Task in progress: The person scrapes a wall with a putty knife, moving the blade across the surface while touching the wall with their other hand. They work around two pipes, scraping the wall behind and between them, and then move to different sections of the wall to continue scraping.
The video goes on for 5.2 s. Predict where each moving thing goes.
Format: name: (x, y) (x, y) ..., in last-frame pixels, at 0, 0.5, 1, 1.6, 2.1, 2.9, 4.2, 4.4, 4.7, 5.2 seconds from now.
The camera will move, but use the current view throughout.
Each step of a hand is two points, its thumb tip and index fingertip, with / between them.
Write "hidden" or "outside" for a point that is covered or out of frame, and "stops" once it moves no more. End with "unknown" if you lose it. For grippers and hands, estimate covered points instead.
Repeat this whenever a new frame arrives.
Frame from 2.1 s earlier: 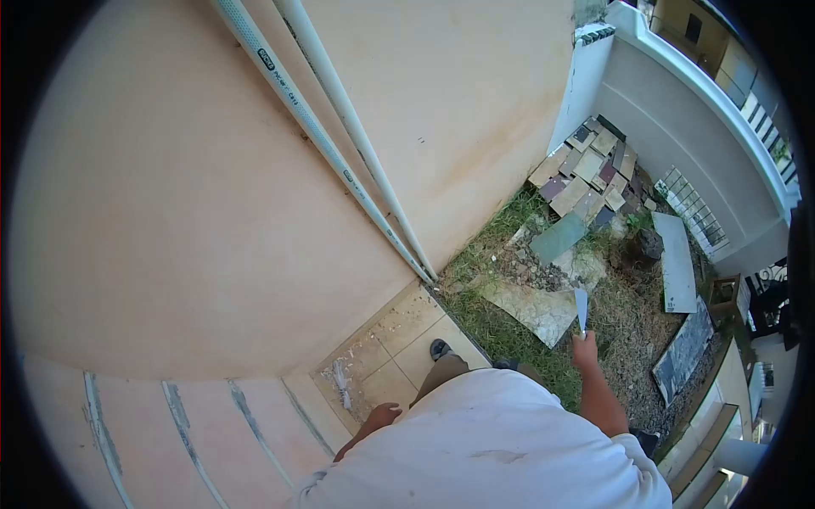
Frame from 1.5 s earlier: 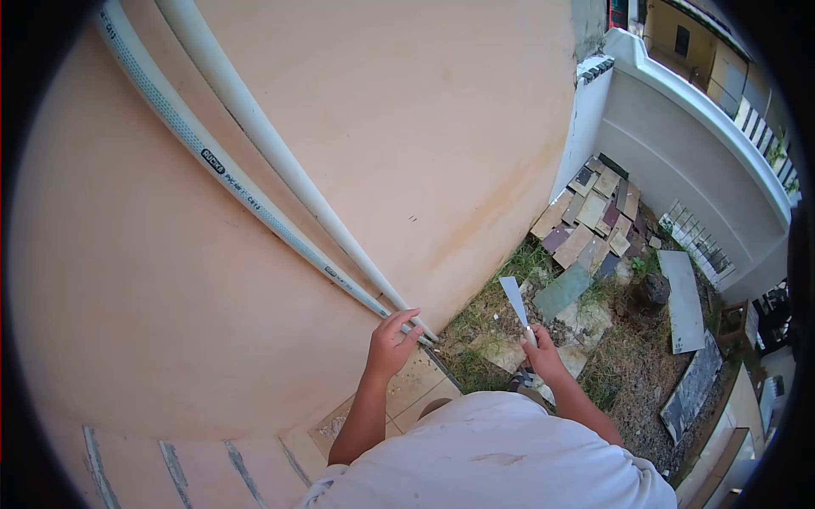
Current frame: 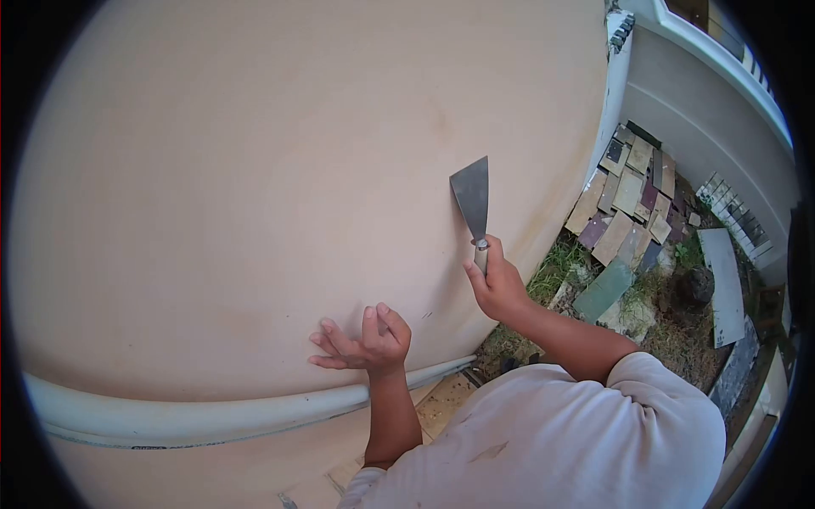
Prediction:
metal putty knife with pale handle: (476, 219) (484, 190) (487, 190) (488, 250) (519, 203) (579, 70) (575, 12) outside (572, 21) (579, 9)
left hand: (375, 306)/(363, 305) (375, 302)/(360, 305) (373, 300)/(352, 303) (367, 301)/(331, 299) (369, 311)/(337, 308) (494, 93)/(458, 59) (480, 92)/(443, 65) (480, 93)/(443, 65) (481, 95)/(441, 67) (488, 94)/(454, 67)
right hand: (468, 272)/(480, 247) (457, 239)/(467, 234) (462, 221)/(460, 229) (466, 267)/(466, 277) (505, 226)/(503, 233) (572, 84)/(575, 92) (590, 27)/(585, 33) (589, 17)/(588, 22) (587, 40)/(584, 42) (587, 29)/(587, 34)

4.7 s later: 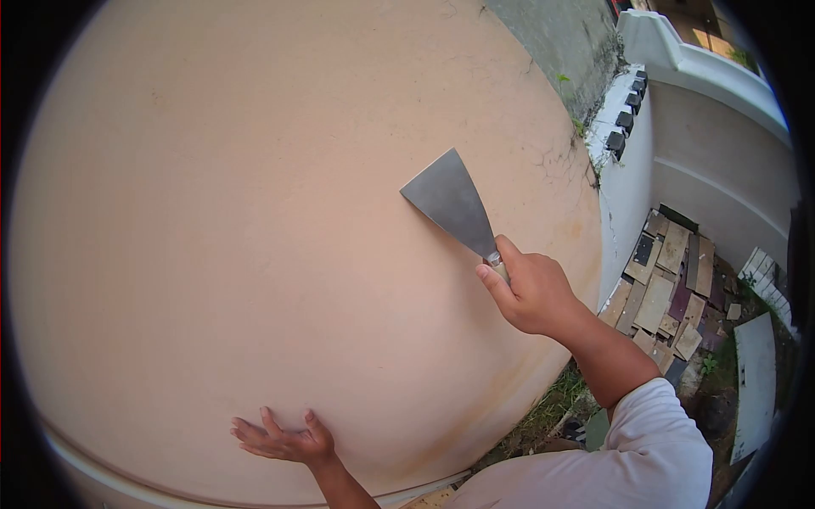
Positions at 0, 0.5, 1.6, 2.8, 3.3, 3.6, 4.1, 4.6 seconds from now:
metal putty knife with pale handle: (471, 229) (459, 226) (293, 420) (94, 432) (75, 441) (74, 444) (124, 458) (184, 472)
left hand: (305, 410)/(260, 408) (312, 408)/(270, 405) (280, 476)/(257, 473) (276, 475)/(254, 474) (276, 473)/(251, 470) (277, 473)/(255, 469) (280, 476)/(255, 472) (284, 479)/(258, 476)
right hand: (483, 270)/(497, 255) (461, 276)/(475, 269) (318, 442)/(303, 426) (113, 448)/(95, 434) (87, 452)/(75, 435) (87, 453)/(75, 436) (145, 470)/(124, 462) (205, 483)/(183, 479)

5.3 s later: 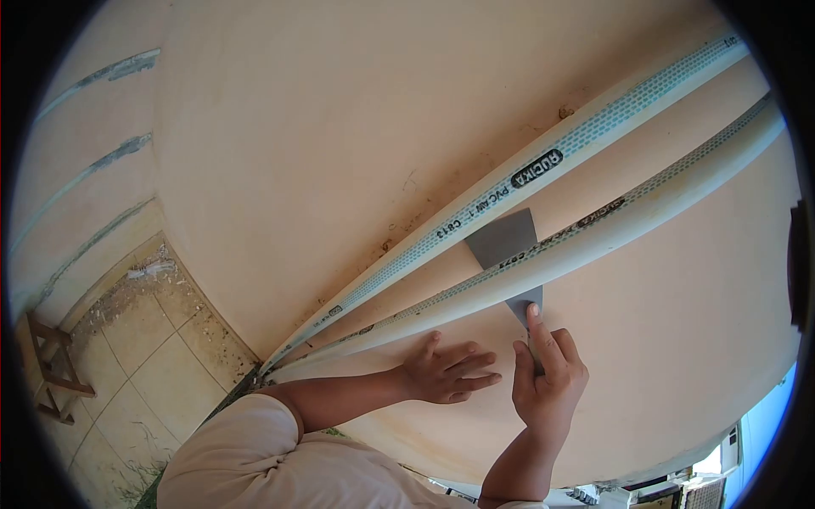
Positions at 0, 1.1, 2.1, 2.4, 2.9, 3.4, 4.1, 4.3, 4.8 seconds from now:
metal putty knife with pale handle: (520, 286) (472, 350) (407, 370) (355, 382) (349, 386) (329, 379) (338, 360) (336, 372) (365, 380)
left hand: (474, 389)/(500, 374) (459, 394)/(475, 382) (403, 385)/(393, 385) (353, 398)/(351, 407) (351, 397)/(338, 404) (328, 381)/(330, 399) (339, 362)/(335, 376) (339, 374)/(336, 388) (366, 384)/(354, 393)
right hand: (523, 345)/(533, 308) (469, 389)/(478, 363) (543, 413)/(563, 401) (542, 415)/(563, 403) (541, 411)/(563, 403) (541, 412)/(560, 402) (546, 416)/(569, 411) stops

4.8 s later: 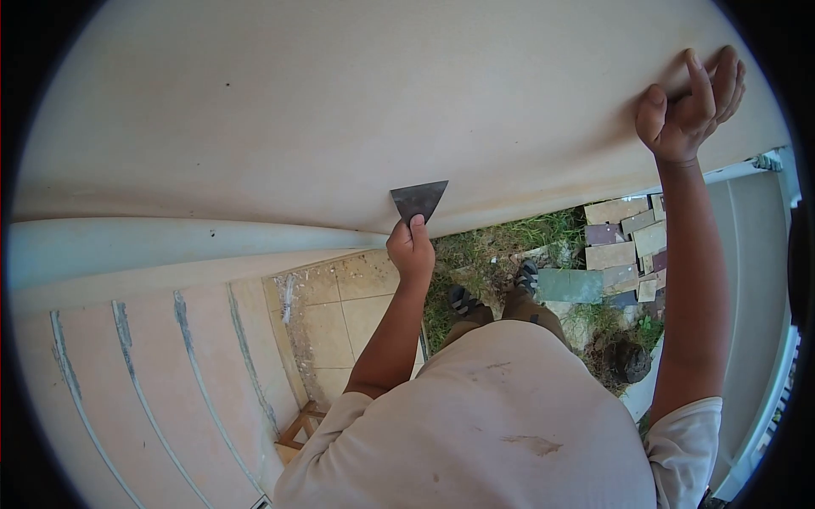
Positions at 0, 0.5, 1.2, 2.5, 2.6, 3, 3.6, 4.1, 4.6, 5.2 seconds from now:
metal putty knife with pale handle: (416, 211) (424, 223) (413, 224) (416, 204) (436, 205) (449, 199) (460, 193) (484, 165) (507, 143) (563, 142)
left hand: (417, 216)/(425, 229) (422, 226)/(440, 239) (410, 228)/(427, 237) (415, 206)/(435, 228) (437, 208)/(451, 230) (450, 203)/(464, 223) (461, 193)/(477, 211) (492, 159)/(492, 184) (512, 149)/(518, 174) (544, 198)/(458, 90)
right hand: (656, 80)/(689, 51) (655, 81)/(688, 51) (663, 84)/(693, 58) (660, 91)/(695, 65) (662, 90)/(696, 65) (652, 94)/(675, 60) (627, 130)/(628, 105) (603, 172)/(617, 143) (577, 208)/(570, 199) (581, 214)/(573, 190)

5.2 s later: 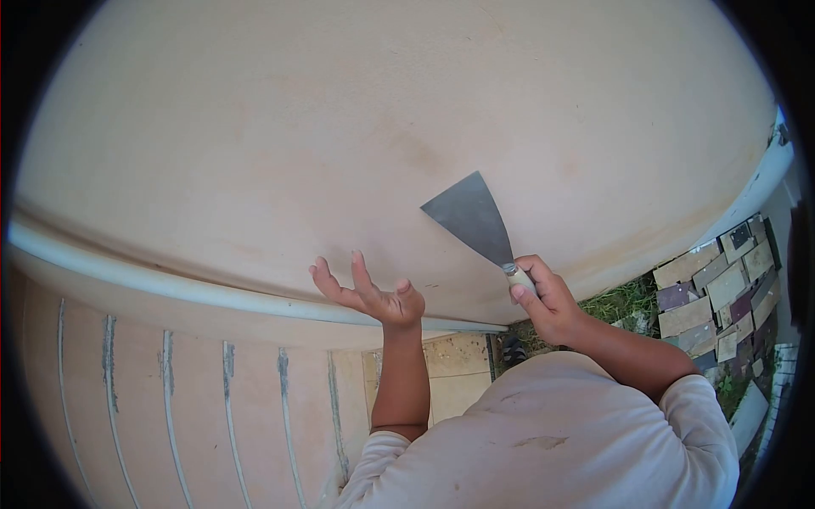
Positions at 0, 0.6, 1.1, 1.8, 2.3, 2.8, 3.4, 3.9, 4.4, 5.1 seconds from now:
metal putty knife with pale handle: (486, 239) (428, 182) (547, 179) (623, 181) (588, 148) (526, 82) (553, 114) (563, 254) (571, 260) (592, 252)
left hand: (406, 289)/(350, 250) (390, 250)/(330, 243) (389, 251)/(337, 244) unknown
right hand: (511, 291)/(505, 273) (492, 241)/(485, 220) (582, 225)/(575, 220) (638, 229)/(628, 237) (622, 207)/(612, 198) (596, 159)/(584, 140) (589, 189)/(578, 177) (563, 307)/(561, 291) (531, 298)/(571, 274) (555, 271)/(593, 254)

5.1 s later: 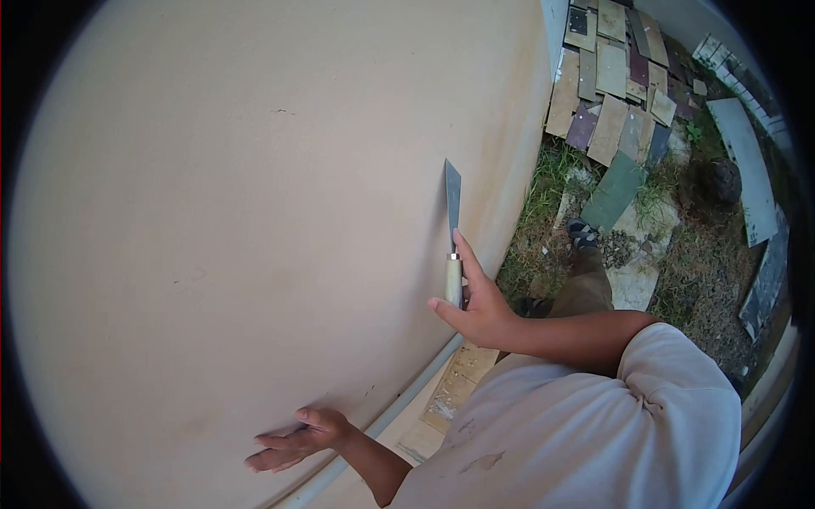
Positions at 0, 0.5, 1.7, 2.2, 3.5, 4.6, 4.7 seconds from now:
metal putty knife with pale handle: (453, 234) (449, 230) (444, 250) (450, 252) (445, 245) (418, 179) (400, 222)
left hand: (295, 411)/(251, 437) (291, 418)/(251, 441) (291, 416)/(251, 443) (291, 417)/(252, 439) (293, 417)/(254, 437) (300, 408)/(264, 429) (303, 403)/(264, 425)
right hand: (436, 296)/(459, 231) (444, 300)/(461, 221) (468, 292)/(447, 254) (480, 286)/(455, 253) (489, 263)/(455, 247) (414, 222)/(428, 126) (398, 287)/(401, 181)

